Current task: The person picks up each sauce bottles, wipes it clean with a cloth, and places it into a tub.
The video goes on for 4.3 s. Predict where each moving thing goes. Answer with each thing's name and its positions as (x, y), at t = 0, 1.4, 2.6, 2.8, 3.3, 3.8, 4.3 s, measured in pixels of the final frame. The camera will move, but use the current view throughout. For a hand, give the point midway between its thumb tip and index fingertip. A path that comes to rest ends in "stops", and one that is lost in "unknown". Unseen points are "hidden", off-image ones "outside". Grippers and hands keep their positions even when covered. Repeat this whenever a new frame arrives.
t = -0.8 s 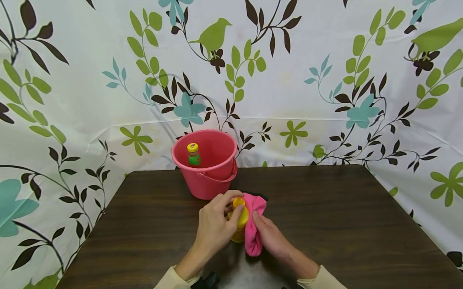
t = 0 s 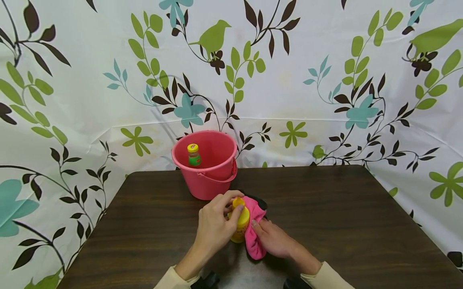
pink and black cleaning cloth: (254, 226) (255, 208) (266, 203) (264, 206) (249, 221) stops
right hand: (244, 227) (245, 199) (258, 200) (255, 203) (239, 203) (236, 206) (237, 212)

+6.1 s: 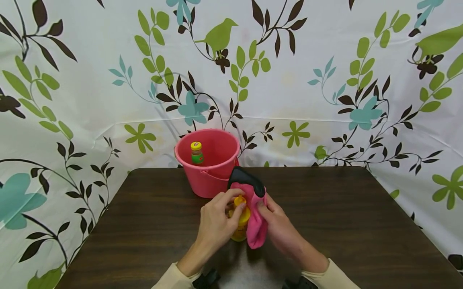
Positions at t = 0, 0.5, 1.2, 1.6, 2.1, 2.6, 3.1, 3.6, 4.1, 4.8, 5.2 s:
pink and black cleaning cloth: (255, 209) (256, 195) (264, 196) (265, 199) (260, 213) (255, 216) (251, 217) (255, 225) (256, 226) (255, 215) (256, 201)
right hand: (245, 193) (254, 184) (262, 183) (262, 186) (255, 197) (242, 199) (238, 200) (242, 216) (242, 217) (244, 204) (250, 194)

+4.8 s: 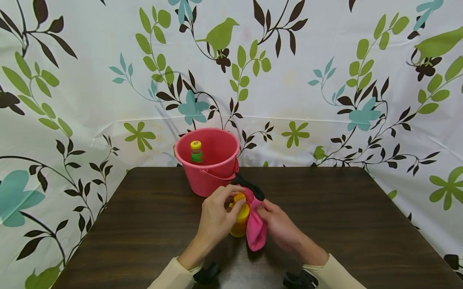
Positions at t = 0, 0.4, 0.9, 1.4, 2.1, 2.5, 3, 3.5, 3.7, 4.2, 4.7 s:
pink and black cleaning cloth: (255, 214) (256, 201) (270, 196) (295, 199) (334, 208) (341, 220) (335, 223) stops
right hand: (243, 203) (250, 194) (267, 189) (292, 191) (329, 203) (328, 215) (316, 226) (314, 227) stops

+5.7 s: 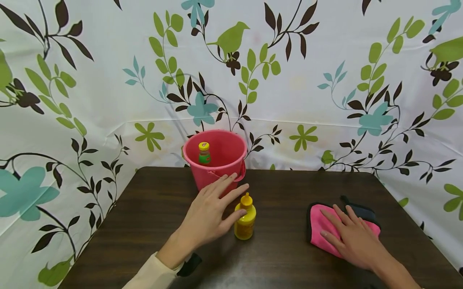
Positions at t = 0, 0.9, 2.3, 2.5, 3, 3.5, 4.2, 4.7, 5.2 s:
left hand: (238, 201) (227, 186) (191, 166) stops
right hand: (312, 223) (290, 198) (284, 194) (282, 194) (276, 191) (257, 189) (229, 199) (229, 209) (231, 212)

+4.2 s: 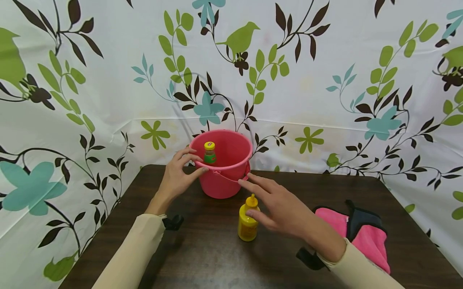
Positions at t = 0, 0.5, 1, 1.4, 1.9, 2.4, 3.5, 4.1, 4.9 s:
yellow mustard squeeze bottle: (249, 220) (249, 220) (248, 220) (248, 220) (248, 220) (248, 213) (250, 174) (247, 162) (239, 141)
right hand: (235, 200) (235, 209) (236, 212) (238, 212) (239, 211) (239, 201) (240, 156) (238, 144) (229, 122)

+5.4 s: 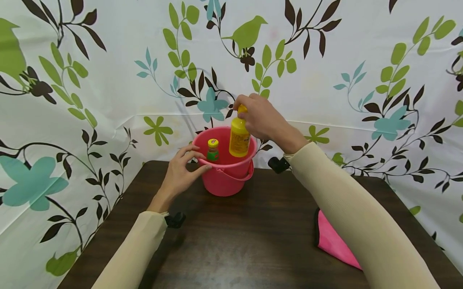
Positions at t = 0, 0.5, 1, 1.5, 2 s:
yellow mustard squeeze bottle: (240, 134) (236, 144) (233, 155) (232, 160) (233, 161)
right hand: (229, 115) (225, 130) (221, 151) (222, 158) (224, 157)

